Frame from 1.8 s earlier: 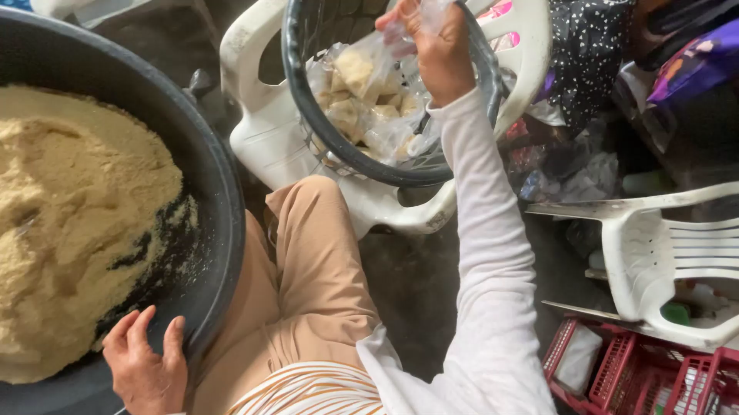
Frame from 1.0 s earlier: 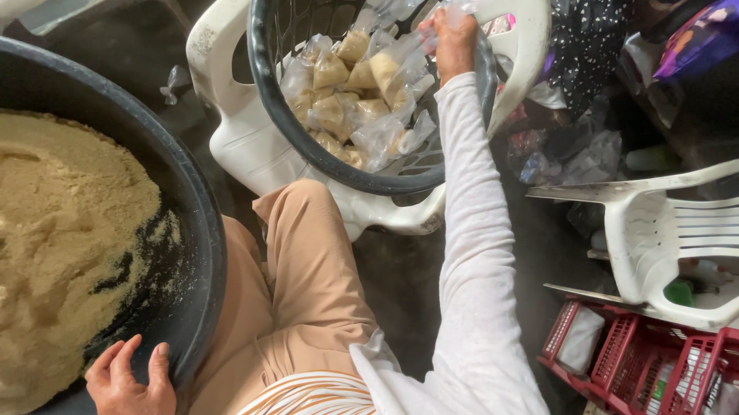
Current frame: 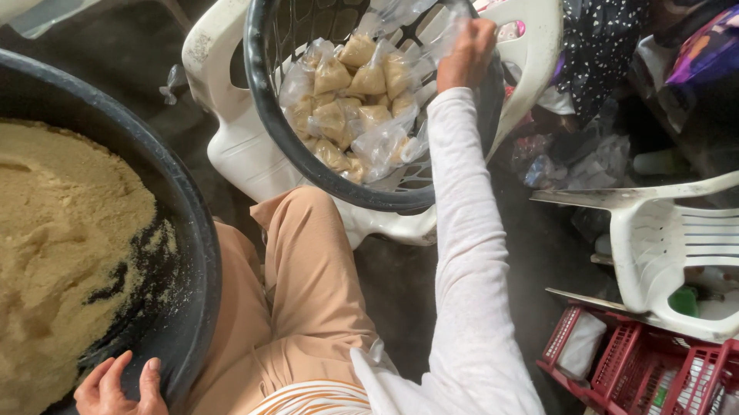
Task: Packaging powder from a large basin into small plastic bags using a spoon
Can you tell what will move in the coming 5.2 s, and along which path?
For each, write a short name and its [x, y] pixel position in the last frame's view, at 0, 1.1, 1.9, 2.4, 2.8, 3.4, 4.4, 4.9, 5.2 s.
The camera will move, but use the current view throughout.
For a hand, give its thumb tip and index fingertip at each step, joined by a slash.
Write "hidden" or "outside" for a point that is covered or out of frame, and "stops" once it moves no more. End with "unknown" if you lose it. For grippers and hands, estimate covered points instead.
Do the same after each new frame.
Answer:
small plastic bag filled with powder: [406, 67] [344, 84] stops
left hand: [152, 359]/[127, 355] [148, 374]/[120, 364] outside outside outside outside outside outside outside
right hand: [467, 20]/[466, 30] [425, 126]/[406, 109] [144, 401]/[145, 364] [124, 362]/[115, 348] [108, 372]/[103, 357] [110, 372]/[106, 356] [119, 365]/[114, 352] [50, 388]/[69, 391] [98, 388]/[89, 384]

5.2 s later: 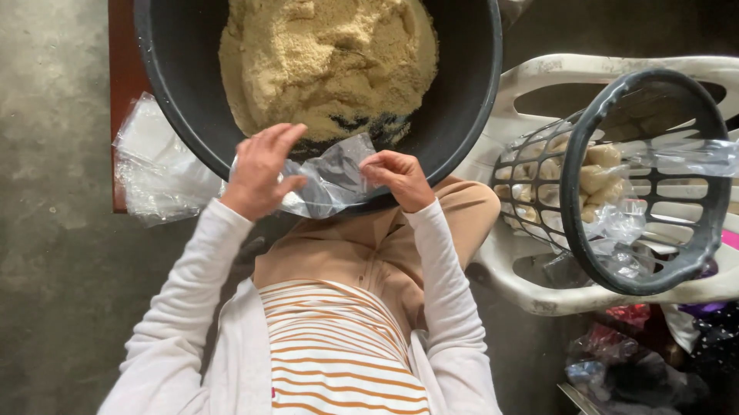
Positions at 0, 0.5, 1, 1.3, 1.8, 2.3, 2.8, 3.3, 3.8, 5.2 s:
long clear plastic bag: [323, 179] [356, 170] [327, 134] [309, 157] [327, 160] [304, 138] [173, 23] [240, 38] [254, 45] [268, 59]
metal spoon: [352, 51] [352, 51] [352, 51] [352, 51] [352, 51] [352, 51] [352, 51] [401, 64] [358, 66] [369, 79]
left hand: [304, 180]/[304, 125] [278, 179]/[278, 165] [256, 138]/[221, 82] [325, 171]/[306, 130] [315, 158]/[305, 149] [278, 137]/[293, 128] [68, 51]/[98, 27] [272, 86]/[287, 66] [281, 90]/[293, 80] [314, 104]/[326, 69]
right hand: [363, 170]/[361, 163] [429, 170]/[427, 167] [402, 160]/[417, 133] [345, 161]/[342, 145] [350, 154]/[357, 147] [319, 161]/[319, 160] [351, 56]/[350, 46] [425, 47]/[419, 53] [371, 65]/[367, 62] [395, 66]/[390, 71]

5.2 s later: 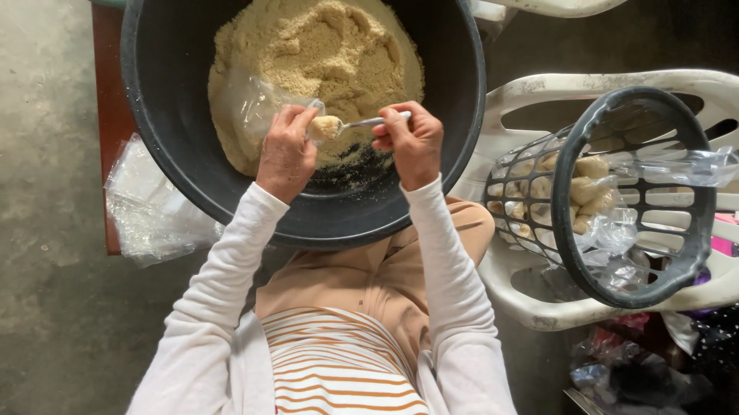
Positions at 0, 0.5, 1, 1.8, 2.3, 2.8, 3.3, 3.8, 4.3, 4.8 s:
long clear plastic bag: [260, 106] [277, 119] [182, 83] [190, 117] [174, 104] [236, 103] [265, 120] [253, 119] [250, 123] [243, 122]
metal spoon: [360, 122] [316, 104] [353, 159] [353, 99] [397, 118] [404, 126] [408, 126] [386, 149] [382, 133] [381, 142]
left hand: [306, 144]/[317, 112] [261, 128]/[264, 89] [163, 100]/[133, 36] [167, 144]/[150, 104] [151, 122]/[120, 73] [219, 123]/[236, 100] [269, 150]/[283, 127] [247, 152]/[255, 125] [245, 155]/[255, 127] [236, 153]/[244, 127]
right hand: [385, 111]/[380, 115] [359, 109]/[347, 106] [369, 141]/[365, 145] [374, 99]/[369, 97] [416, 106]/[415, 111] [423, 110]/[420, 116] [424, 111]/[419, 117] [403, 131]/[398, 135] [401, 118]/[397, 120] [402, 119]/[399, 123]

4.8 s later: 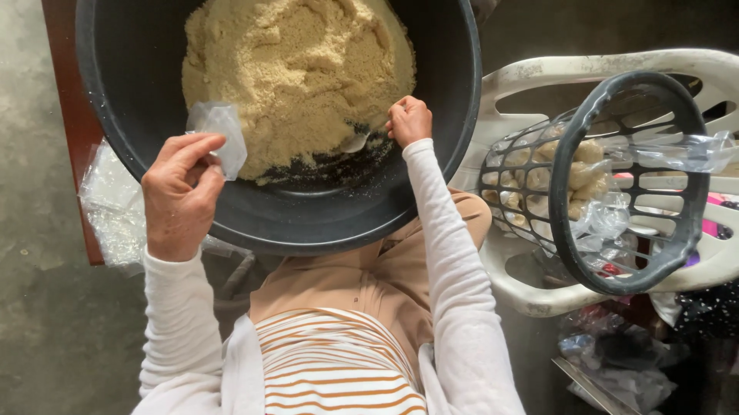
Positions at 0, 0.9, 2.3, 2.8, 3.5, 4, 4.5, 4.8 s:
long clear plastic bag: [219, 133] [222, 130] [236, 122] [238, 123] [261, 116] [136, 65] [87, 78] [103, 100]
metal spoon: [371, 135] [349, 116] [341, 129] [377, 118] [287, 122] [331, 143] [225, 164] [260, 161]
left hand: [214, 166]/[220, 138] [228, 165]/[235, 138] [268, 153]/[282, 124] [298, 136]/[310, 107] [238, 131]/[257, 87] [74, 47]/[94, 17] [36, 85]/[33, 35] [59, 114]/[53, 64]
right hand: [393, 111]/[389, 114] [365, 104]/[360, 105] [363, 116]/[360, 115] [425, 100]/[416, 103] [304, 125]/[288, 124] [350, 136]/[343, 132] [245, 178]/[231, 181] [280, 173]/[267, 169]

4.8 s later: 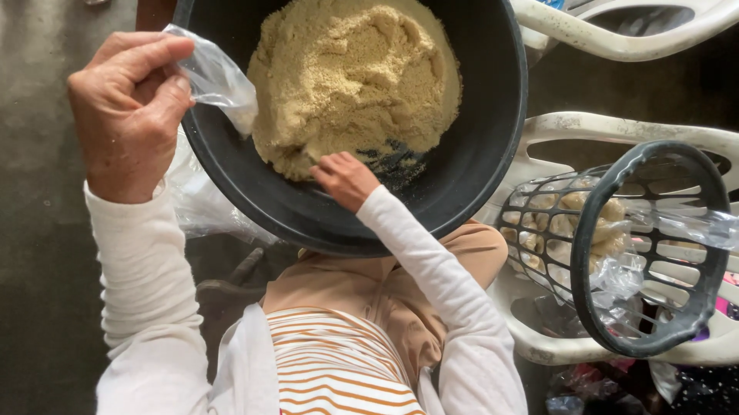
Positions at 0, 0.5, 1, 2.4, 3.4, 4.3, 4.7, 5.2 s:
long clear plastic bag: [219, 78] [230, 97] [209, 106] [206, 119] [220, 120] [228, 119] [223, 120] [222, 123]
metal spoon: [308, 159] [293, 150] [276, 153] [312, 167] [323, 177] [304, 171] [353, 154] [349, 158]
left hand: [181, 83]/[191, 42] [203, 100]/[200, 69] [178, 112]/[170, 82] [170, 124]/[161, 97] [187, 123]/[180, 98] [195, 123]/[193, 99] [186, 124]/[186, 101] [183, 125]/[182, 104]
right hand: [324, 174]/[313, 168] [307, 169]/[296, 165] [284, 179]/[285, 169] [350, 183]/[338, 173] [365, 186]/[352, 174] [350, 184]/[331, 178] [383, 179]/[380, 182] [377, 185]/[377, 183]

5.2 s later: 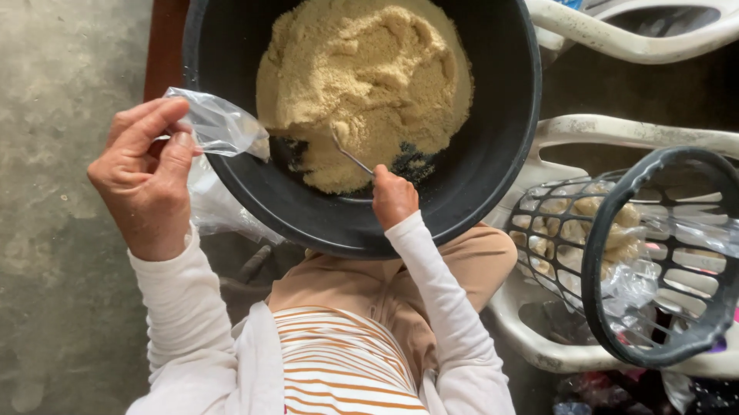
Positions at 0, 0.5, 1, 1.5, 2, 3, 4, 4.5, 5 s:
long clear plastic bag: [224, 124] [236, 130] [237, 130] [243, 128] [242, 101] [297, 121] [311, 123] stops
metal spoon: [354, 159] [382, 157] [373, 159] [364, 160] [358, 175] [421, 154] [397, 181] [408, 169] [380, 140]
left hand: [185, 126]/[184, 105] [200, 134]/[198, 111] [194, 131]/[196, 112] [206, 128]/[207, 106] [210, 91]/[207, 56] [325, 152]/[341, 138] [345, 158]/[360, 142] [337, 156]/[353, 142] [331, 155]/[346, 130]
right hand: [383, 187]/[382, 185] [422, 175]/[414, 174] [410, 180]/[403, 177] [400, 182]/[393, 178] [368, 187]/[369, 180] [447, 139]/[442, 148] [422, 161]/[416, 166] [440, 148]/[435, 152] [384, 147]/[381, 142]

